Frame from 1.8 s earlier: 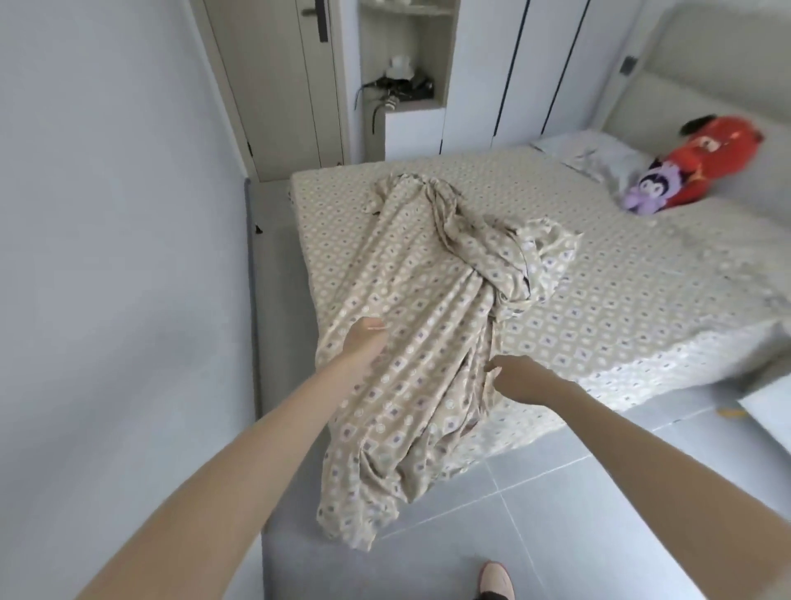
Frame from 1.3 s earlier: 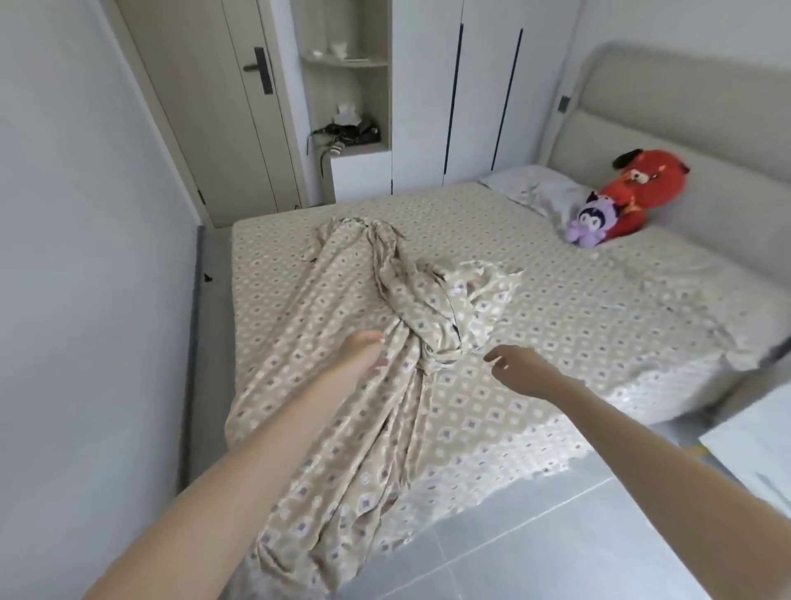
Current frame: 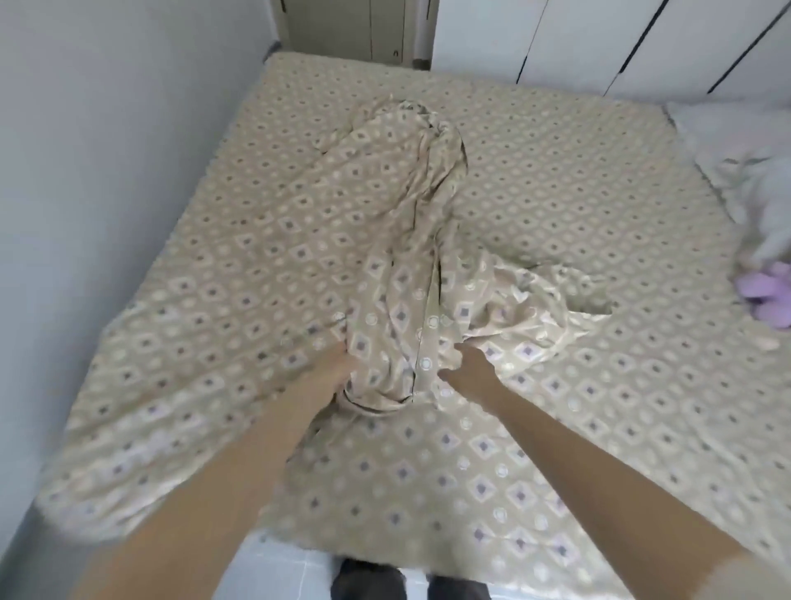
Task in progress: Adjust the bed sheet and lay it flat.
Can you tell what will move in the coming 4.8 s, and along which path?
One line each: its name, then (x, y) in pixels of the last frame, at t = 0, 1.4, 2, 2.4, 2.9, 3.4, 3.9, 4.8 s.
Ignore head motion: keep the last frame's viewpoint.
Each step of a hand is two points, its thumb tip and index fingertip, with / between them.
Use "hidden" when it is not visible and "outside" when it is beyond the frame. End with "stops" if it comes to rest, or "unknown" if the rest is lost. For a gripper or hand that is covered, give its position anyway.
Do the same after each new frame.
beige diamond-patterned flat bed sheet: (346, 285) (445, 268) (447, 241) (387, 270) (358, 294) (358, 299) (371, 350) (507, 486)
left hand: (365, 367)/(370, 363) (490, 74)/(487, 87) outside (434, 309)/(439, 305) (400, 360)/(395, 330) (407, 389)/(401, 386) (480, 517)/(467, 503) outside
right hand: (440, 371)/(456, 346) (591, 78)/(600, 92) (612, 9)/(602, 22) (516, 278)/(499, 279) (475, 344)/(457, 326) (486, 345)/(471, 326) (604, 485)/(573, 416) outside

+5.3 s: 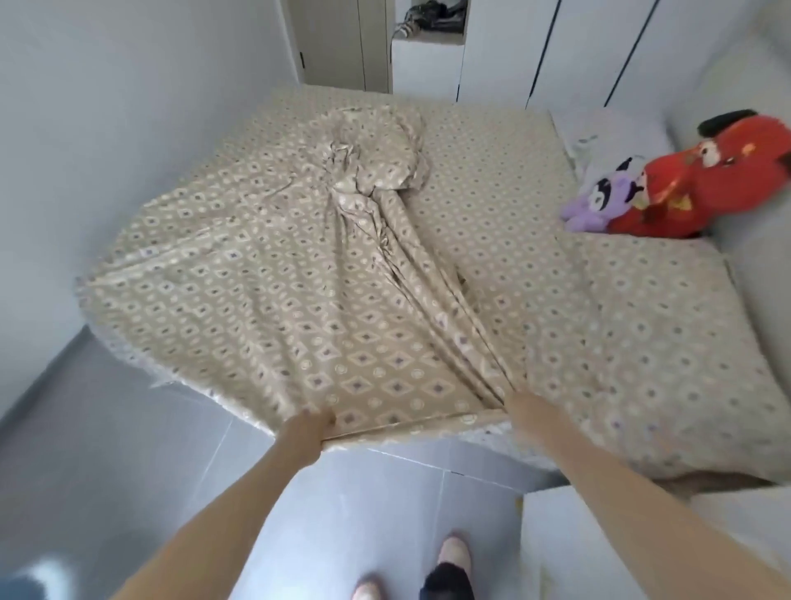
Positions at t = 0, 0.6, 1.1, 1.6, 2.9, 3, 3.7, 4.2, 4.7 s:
beige diamond-patterned flat bed sheet: (315, 278) (307, 316) (310, 274) (310, 274) (325, 254) (329, 252) (400, 223) (468, 254) (557, 329)
left hand: (312, 432)/(331, 413) (336, 497)/(354, 478) (357, 373)/(373, 360) (408, 259)/(415, 252) (400, 238)/(403, 233) (403, 234)/(409, 227) (503, 238)/(540, 215) (598, 267)/(600, 256) (769, 244)/outside
right hand: (530, 421)/(519, 425) (519, 524)/(515, 521) (537, 439)/(531, 448) (539, 298)/(530, 303) (429, 258)/(429, 263) (442, 256)/(442, 263) (584, 253)/(575, 258) (698, 340)/(701, 337) outside

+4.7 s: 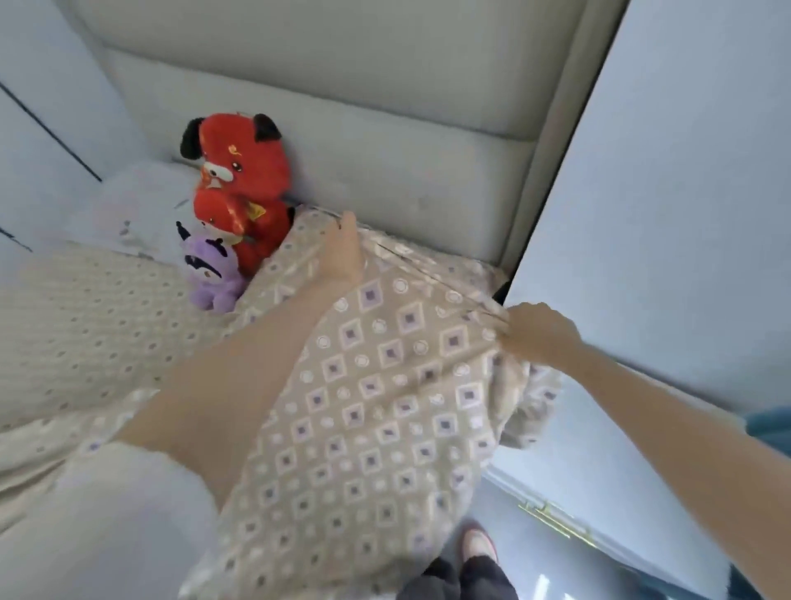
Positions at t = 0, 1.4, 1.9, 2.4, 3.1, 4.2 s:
beige diamond-patterned flat bed sheet: (340, 445) (352, 386) (279, 464) (252, 513) (199, 508) outside
left hand: (341, 248)/(343, 221) (363, 228)/(368, 220) (308, 323)/(336, 306) (271, 425)/(280, 420) (212, 533)/(241, 494) outside
right hand: (505, 336)/(514, 334) (507, 320)/(507, 307) (443, 431)/(446, 404) (422, 519)/(419, 499) outside outside

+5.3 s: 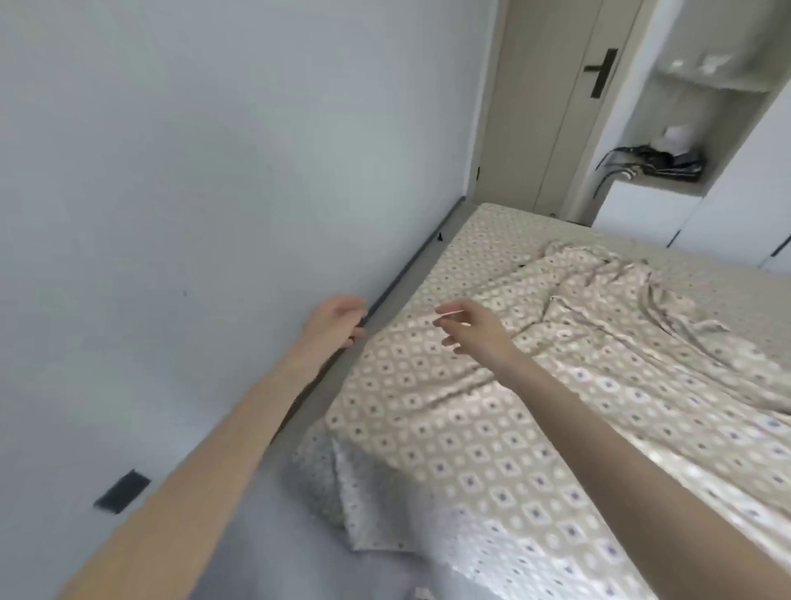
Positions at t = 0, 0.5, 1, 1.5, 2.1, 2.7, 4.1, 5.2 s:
beige diamond-patterned flat bed sheet: (593, 396) (593, 396) (593, 396) (593, 396) (593, 396) (593, 396) (580, 338) (567, 284)
left hand: (355, 311)/(365, 302) (298, 220)/(308, 215) (316, 180)/(325, 180) (393, 174)/(401, 174) (478, 181)/(484, 186) (514, 212)/(512, 214) (528, 194)/(529, 189) (550, 150)/(549, 145)
right hand: (443, 320)/(437, 312) (355, 226)/(352, 221) (364, 198)/(363, 193) (422, 194)/(425, 191) (500, 197)/(503, 198) (523, 219)/(526, 223) (515, 208)/(531, 213) (525, 165)/(527, 178)

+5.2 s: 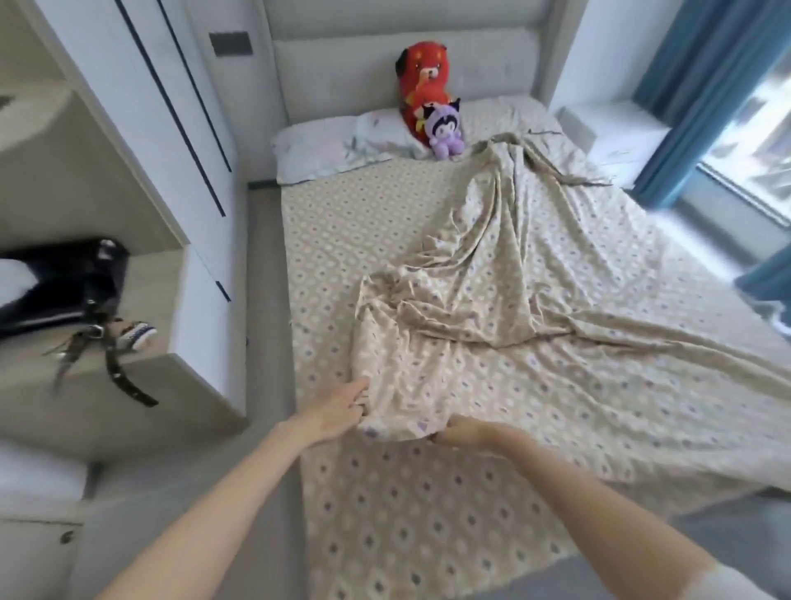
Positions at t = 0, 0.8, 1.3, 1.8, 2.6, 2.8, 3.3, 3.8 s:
beige diamond-patterned flat bed sheet: (538, 309) (521, 360) (522, 390) (482, 391) (441, 417) (443, 394) (448, 395) (440, 400)
left hand: (354, 406)/(358, 407) (313, 462)/(337, 468) (291, 545)/(318, 515) (244, 505)/(256, 511) outside/(202, 592) (166, 588)/(212, 583) (202, 576)/(232, 559) (231, 466)/(251, 475)
right hand: (432, 442)/(431, 434) outside outside outside outside outside outside outside

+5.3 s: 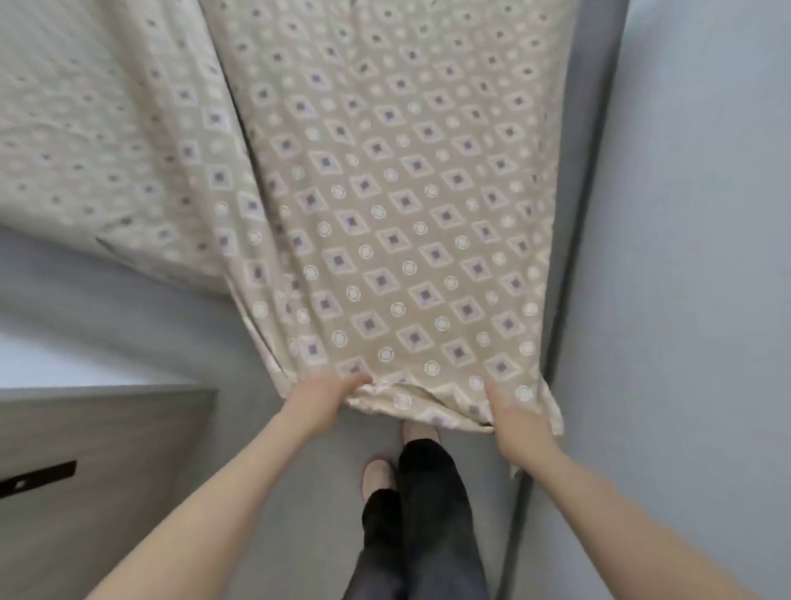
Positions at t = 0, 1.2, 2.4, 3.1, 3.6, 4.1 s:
beige diamond-patterned flat bed sheet: (395, 161) (350, 107) (364, 1) stops
left hand: (326, 395)/(368, 368) (347, 355)/(362, 338) outside outside outside outside
right hand: (508, 420)/(488, 369) (463, 369)/(452, 358) outside outside outside outside

